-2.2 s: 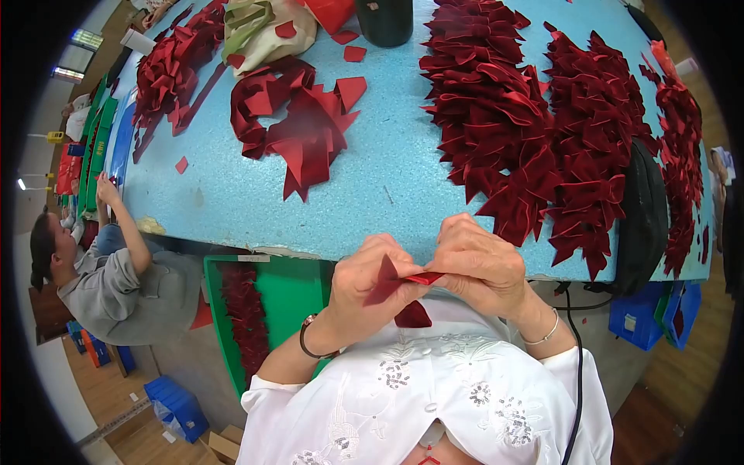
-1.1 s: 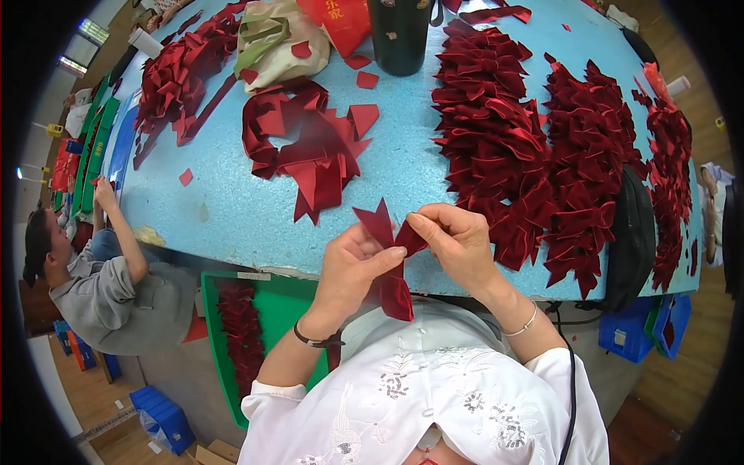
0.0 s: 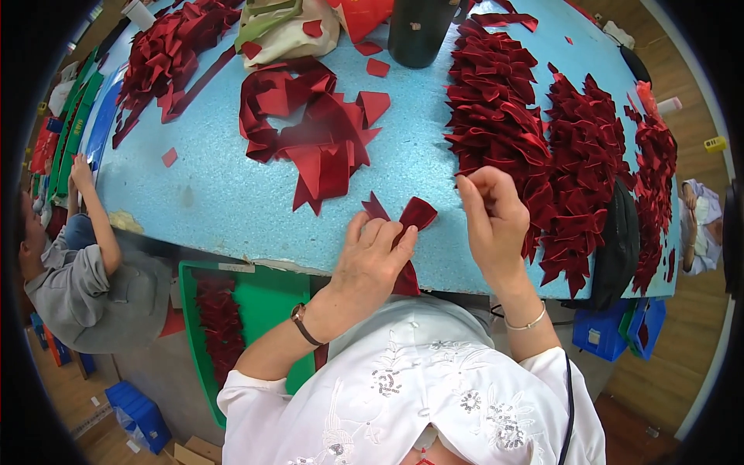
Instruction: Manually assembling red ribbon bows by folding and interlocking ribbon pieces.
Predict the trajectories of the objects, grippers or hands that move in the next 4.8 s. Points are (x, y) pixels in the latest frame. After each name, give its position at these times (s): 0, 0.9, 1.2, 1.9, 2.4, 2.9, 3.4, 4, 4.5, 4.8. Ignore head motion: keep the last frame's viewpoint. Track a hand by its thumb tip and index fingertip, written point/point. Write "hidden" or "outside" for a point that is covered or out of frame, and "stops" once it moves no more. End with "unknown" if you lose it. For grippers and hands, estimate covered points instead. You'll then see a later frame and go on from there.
left hand: (402, 256)/(411, 231) (401, 252)/(410, 230) (402, 255)/(412, 233) (402, 252)/(414, 229) (401, 252)/(410, 234) (405, 251)/(410, 233) (403, 252)/(412, 234) (398, 253)/(409, 235) (382, 259)/(387, 237) (386, 258)/(395, 235)
right hand: (454, 188)/(459, 181) (418, 193)/(411, 208) (406, 177)/(409, 182) (413, 208)/(421, 206) (420, 224)/(425, 222) (422, 224)/(426, 225) (419, 208)/(419, 208) (416, 213)/(417, 212) (424, 217)/(428, 214) (408, 233)/(410, 227)

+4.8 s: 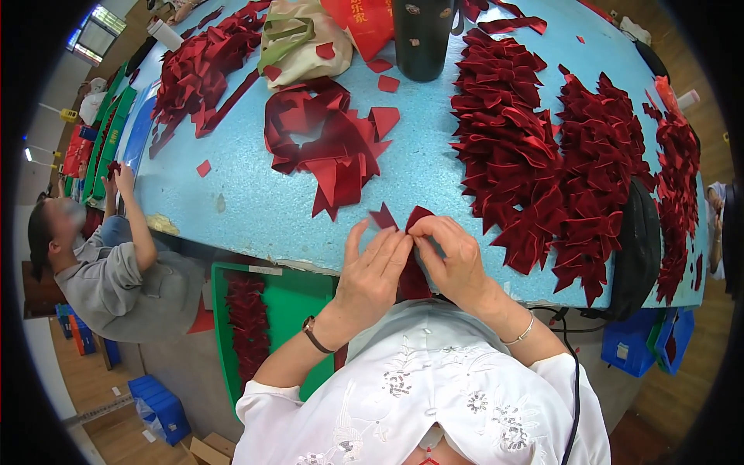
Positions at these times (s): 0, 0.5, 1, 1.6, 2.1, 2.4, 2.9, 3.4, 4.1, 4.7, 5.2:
left hand: (398, 260)/(404, 237) (379, 262)/(385, 236) (378, 263)/(387, 235) (378, 251)/(383, 222) (386, 230)/(373, 230) (378, 232)/(369, 239) (384, 223)/(376, 227) (352, 222)/(345, 206) (376, 244)/(392, 212) (370, 284)/(369, 276) (383, 273)/(389, 278)
right hand: (418, 236)/(418, 229) (414, 257)/(404, 243) (412, 264)/(398, 245) (414, 266)/(397, 248) (412, 265)/(400, 248) (412, 265)/(399, 247) (411, 269)/(401, 248) (413, 268)/(398, 247) (415, 264)/(398, 248) (417, 248)/(400, 242) (408, 268)/(399, 243)

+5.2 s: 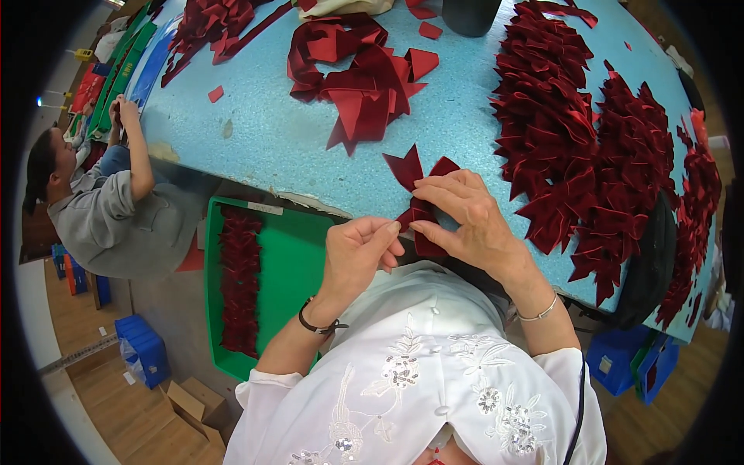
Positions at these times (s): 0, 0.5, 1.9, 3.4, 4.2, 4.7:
dark red ribbon bow: (421, 200) (422, 202) (472, 161) (464, 175) (472, 185) (464, 179)
left hand: (394, 224)/(400, 231) (376, 205)/(378, 202) (415, 149)/(419, 137) (473, 176)/(470, 167) (484, 198)/(480, 181) (470, 197)/(465, 177)
right hand: (424, 222)/(419, 192) (424, 225)/(418, 194) (477, 175)/(478, 169) (495, 165)/(492, 152) (490, 194)/(505, 176) (479, 189)/(486, 177)

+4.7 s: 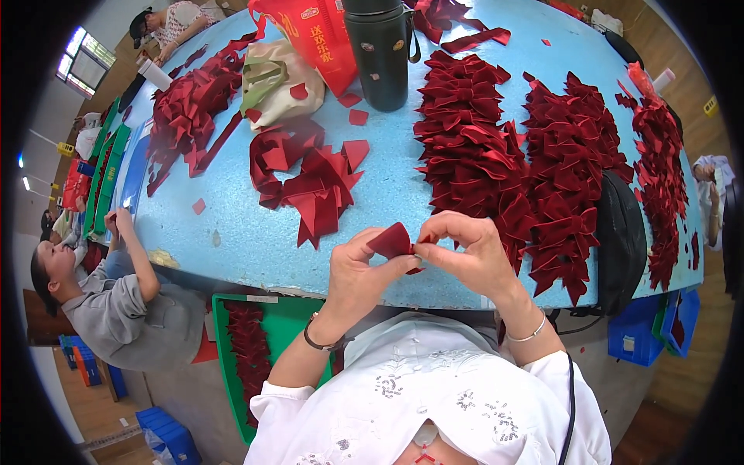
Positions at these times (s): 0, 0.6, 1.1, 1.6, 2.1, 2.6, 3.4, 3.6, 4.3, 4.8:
dark red ribbon bow: (405, 248) (406, 259) (406, 256) (403, 253) (412, 267) (406, 259) (402, 266) (397, 265) (392, 243) (392, 243)
left hand: (413, 260)/(407, 245) (407, 251)/(411, 249) (410, 254)/(411, 241) (411, 258)/(406, 241) (411, 261)/(415, 249) (413, 255)/(415, 241) (410, 265)/(408, 246) (405, 263)/(403, 246) (393, 230)/(386, 231) (392, 227)/(388, 233)
right hand: (417, 253)/(421, 242) (421, 226)/(420, 223) (421, 236)/(424, 235) (414, 248)/(418, 251) (421, 244)/(418, 240) (416, 237)/(411, 234) (424, 215)/(419, 221) (436, 208)/(430, 210) (409, 276)/(416, 264) (399, 270)/(408, 263)

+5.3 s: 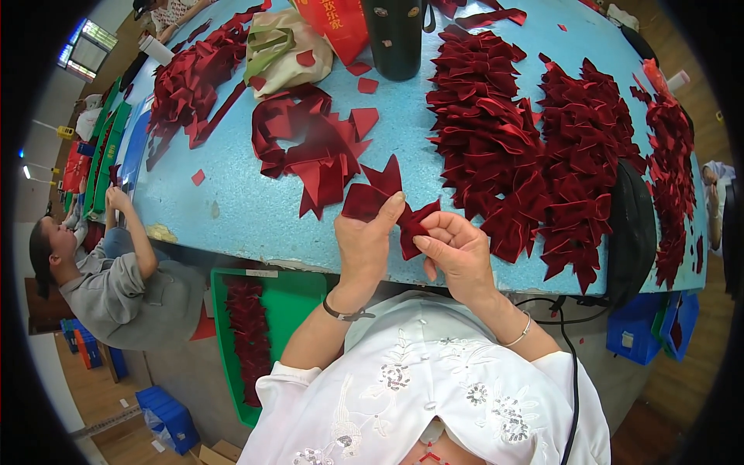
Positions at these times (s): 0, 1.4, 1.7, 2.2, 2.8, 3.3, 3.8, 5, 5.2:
dark red ribbon bow: (401, 214) (408, 220) (408, 221) (409, 223) (408, 218) (403, 213) (394, 208) (408, 228) (409, 230)
left hand: (399, 196)/(394, 198) (407, 213)/(400, 203) (408, 214)/(400, 210) (408, 212)/(399, 209) (406, 208)/(399, 205) (397, 203)/(390, 199) (388, 199)/(380, 193) (405, 249)/(392, 232) (405, 247)/(402, 244)
right hand: (419, 234)/(421, 226) (411, 245)/(406, 251) (417, 232)/(418, 257) (417, 236)/(424, 262) (410, 248)/(413, 259) (416, 245)/(414, 246) (403, 252)/(413, 226) (420, 240)/(421, 246) (419, 245)/(421, 247)

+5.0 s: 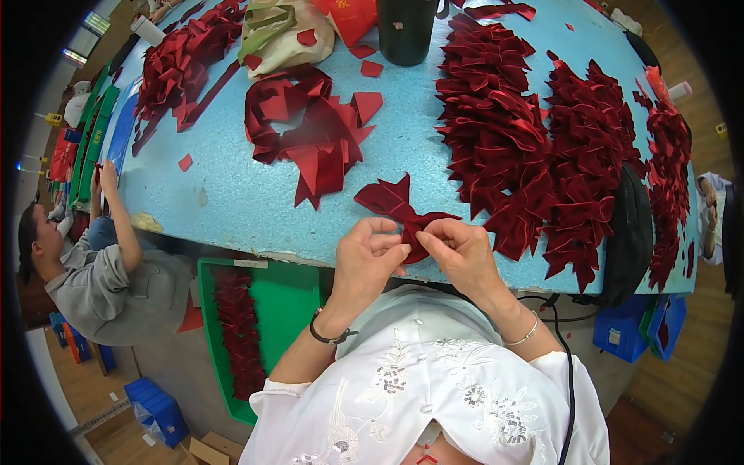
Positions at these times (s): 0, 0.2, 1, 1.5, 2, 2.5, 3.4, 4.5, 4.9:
dark red ribbon bow: (410, 221) (412, 223) (406, 222) (403, 226) (406, 224) (403, 224) (403, 224) (390, 214) (390, 214)
left hand: (407, 243)/(392, 225) (407, 241)/(403, 238) (402, 237)/(397, 236) (388, 249)/(386, 239) (381, 251)/(403, 233) (382, 258)/(404, 231) (386, 266)/(411, 247) (416, 277)/(408, 244) (418, 277)/(407, 243)
right hand: (423, 234)/(423, 240) (422, 239)/(423, 242) (433, 238)/(432, 237) (432, 240)/(434, 235) (435, 265)/(431, 255) (430, 276)/(423, 260) (452, 268)/(449, 256) (379, 239)/(374, 215) (375, 250)/(377, 201)

